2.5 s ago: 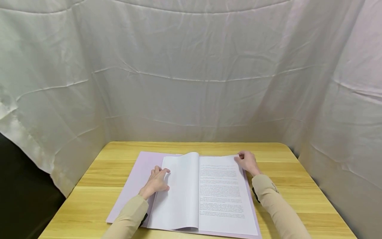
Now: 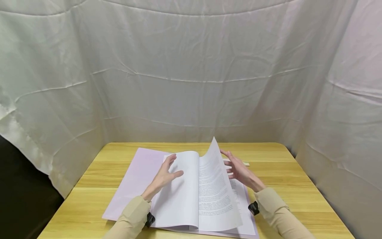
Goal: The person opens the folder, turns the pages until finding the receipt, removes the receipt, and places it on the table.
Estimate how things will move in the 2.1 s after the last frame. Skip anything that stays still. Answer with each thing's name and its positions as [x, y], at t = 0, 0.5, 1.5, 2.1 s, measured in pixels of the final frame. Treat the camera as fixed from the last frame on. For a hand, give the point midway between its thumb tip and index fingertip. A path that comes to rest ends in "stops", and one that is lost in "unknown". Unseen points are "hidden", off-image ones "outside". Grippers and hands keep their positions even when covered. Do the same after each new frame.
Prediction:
white printed page: [216, 188] [208, 189] [203, 187] [195, 186]
left hand: [180, 163] [187, 162] [191, 161] [183, 163]
right hand: [224, 151] [218, 154] [212, 156] [216, 158]

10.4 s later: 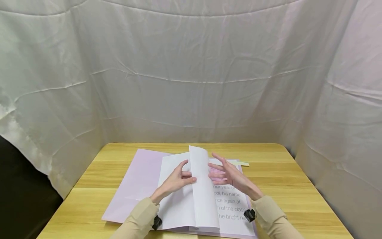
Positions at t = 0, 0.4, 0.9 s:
white printed page: [203, 188] [197, 186] [185, 188]
left hand: [193, 169] [185, 170] [172, 173]
right hand: [218, 157] [221, 160] [229, 167]

